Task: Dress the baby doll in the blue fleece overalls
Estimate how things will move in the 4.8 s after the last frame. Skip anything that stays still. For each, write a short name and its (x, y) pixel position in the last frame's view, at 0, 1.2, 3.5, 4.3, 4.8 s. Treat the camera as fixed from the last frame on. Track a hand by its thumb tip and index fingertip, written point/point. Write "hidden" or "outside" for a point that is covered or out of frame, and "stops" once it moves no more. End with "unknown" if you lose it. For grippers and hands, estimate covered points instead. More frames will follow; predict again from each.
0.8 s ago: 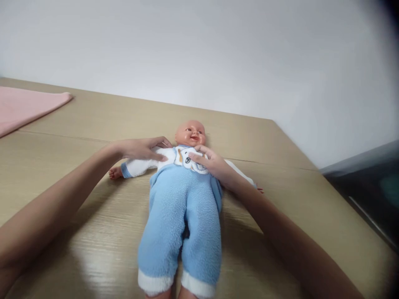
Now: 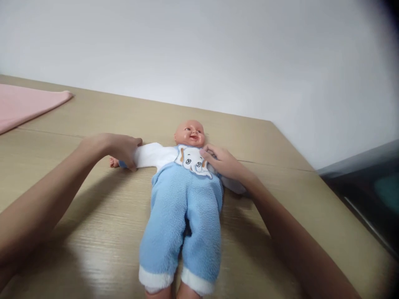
left hand: (132, 168)/(139, 153) (224, 173)/(223, 167) (200, 152)/(208, 151) (214, 165)/(212, 164) (204, 177)/(204, 174)
right hand: (199, 151)/(203, 159) (222, 167)/(238, 156) (213, 152)/(208, 152) (220, 179)/(218, 174) (218, 179)/(224, 187)

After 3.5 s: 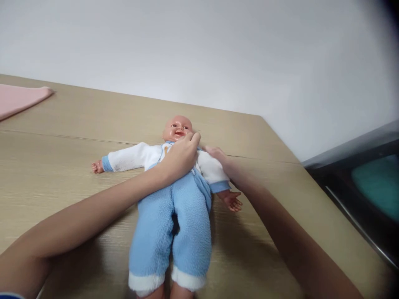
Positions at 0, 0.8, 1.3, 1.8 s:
left hand: (189, 148)/(198, 147) (201, 161)/(200, 160) (192, 173)/(193, 170) (193, 174)/(192, 170)
right hand: (202, 148)/(198, 148) (208, 174)/(207, 169) (207, 175)/(213, 182) (210, 181)/(217, 173)

